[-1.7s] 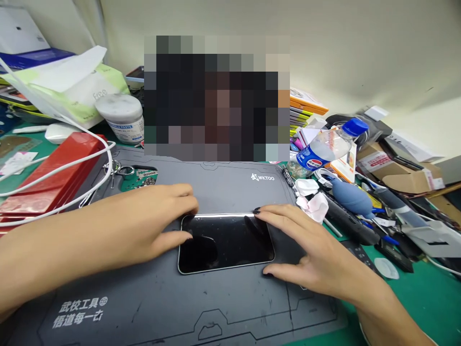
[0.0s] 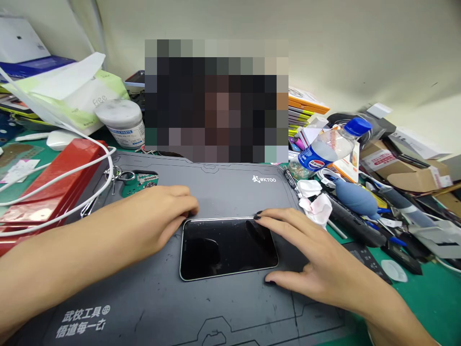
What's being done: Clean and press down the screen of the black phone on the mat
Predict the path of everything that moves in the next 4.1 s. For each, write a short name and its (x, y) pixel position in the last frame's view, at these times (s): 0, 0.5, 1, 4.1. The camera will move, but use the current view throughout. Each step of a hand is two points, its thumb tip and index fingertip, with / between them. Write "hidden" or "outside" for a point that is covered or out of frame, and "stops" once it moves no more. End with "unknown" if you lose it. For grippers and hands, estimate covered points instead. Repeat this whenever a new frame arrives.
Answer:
right hand: (264, 258)/(254, 223) (291, 235)/(297, 252) (276, 242)/(287, 256) (258, 258)/(261, 275)

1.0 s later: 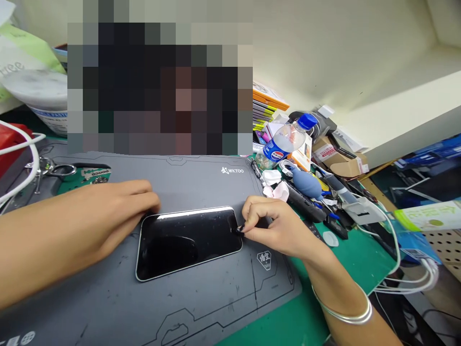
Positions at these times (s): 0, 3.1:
right hand: (242, 226)/(250, 237) (225, 243)/(226, 258)

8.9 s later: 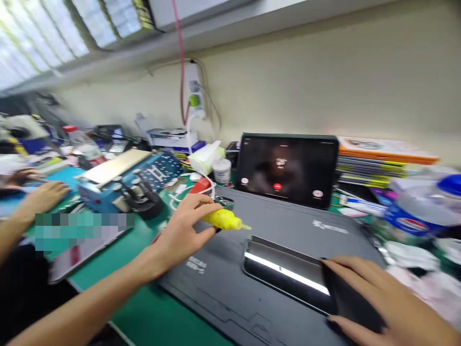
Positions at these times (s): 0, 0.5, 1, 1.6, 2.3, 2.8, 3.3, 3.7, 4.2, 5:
small yellow squeeze bottle: (223, 220) (145, 217) (160, 216) (160, 216) (160, 216) hidden hidden hidden hidden hidden
white cleaning wipe: (411, 257) (411, 257) (411, 257) (403, 259) (237, 295) (257, 276) (276, 254) (288, 265) (304, 264) (305, 264)
left hand: (206, 218)/(218, 211) (146, 215)/(143, 210) (202, 241)/(212, 242) (248, 221)/(249, 223) (243, 224)/(245, 230) (245, 227)/(245, 232) (244, 229)/(245, 234) (245, 231)/(245, 235) (244, 230)/(244, 237) (242, 225)/(249, 234)

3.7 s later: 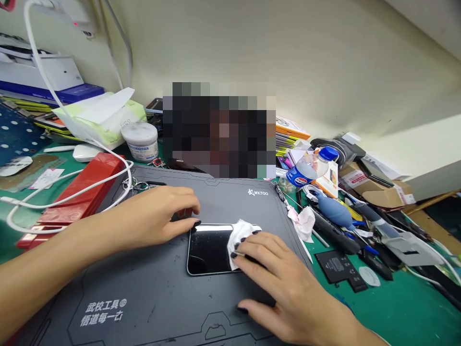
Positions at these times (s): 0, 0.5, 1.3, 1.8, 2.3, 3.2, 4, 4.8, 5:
white cleaning wipe: (241, 240) (254, 235) (256, 235) (240, 227) (240, 228) (255, 226) (260, 235) (264, 248) (256, 248)
left hand: (191, 217)/(191, 221) (190, 217)/(190, 222) (186, 210)/(195, 216) (182, 220)/(191, 228) (185, 223)/(189, 231) (183, 222)/(188, 229) (185, 220)/(187, 231) (182, 227)/(187, 230) (180, 230)/(189, 230)
right hand: (239, 287)/(231, 265) (242, 273)/(239, 258) (242, 277)/(243, 263) (243, 280)/(238, 251) (245, 262)/(235, 247) (238, 264)/(239, 238) (246, 272)/(248, 244) (252, 279)/(256, 264) (248, 285)/(246, 257)

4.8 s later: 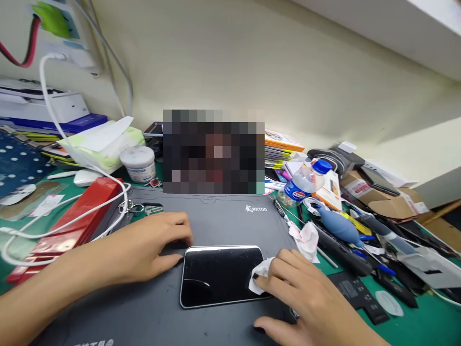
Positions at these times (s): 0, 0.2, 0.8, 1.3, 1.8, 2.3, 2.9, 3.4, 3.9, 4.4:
white cleaning wipe: (261, 275) (252, 275) (200, 269) (201, 255) (216, 271) (216, 274) (241, 276) (208, 255) (206, 253) (235, 275)
left hand: (176, 252)/(181, 254) (173, 255)/(183, 255) (171, 259)/(185, 250) (170, 261)/(185, 251) (170, 259)/(183, 252) (171, 259)/(181, 254) (171, 259)/(182, 253) (171, 259)/(180, 253) (168, 260)/(181, 254) (172, 261)/(182, 253)
right hand: (251, 312)/(254, 293) (246, 320)/(242, 286) outside/(194, 293) outside/(187, 287) outside/(205, 311) outside/(196, 310) outside/(234, 310) outside/(195, 277) outside/(191, 275) outside/(226, 285)

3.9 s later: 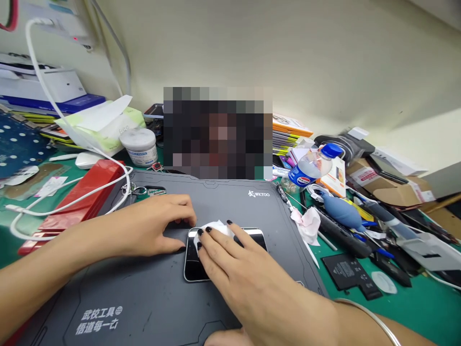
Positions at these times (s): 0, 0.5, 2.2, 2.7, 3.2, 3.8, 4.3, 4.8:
white cleaning wipe: (212, 234) (240, 254) hidden hidden hidden (246, 267) (243, 269) (243, 265)
right hand: outside/(197, 252) (212, 319)/(231, 263) unknown

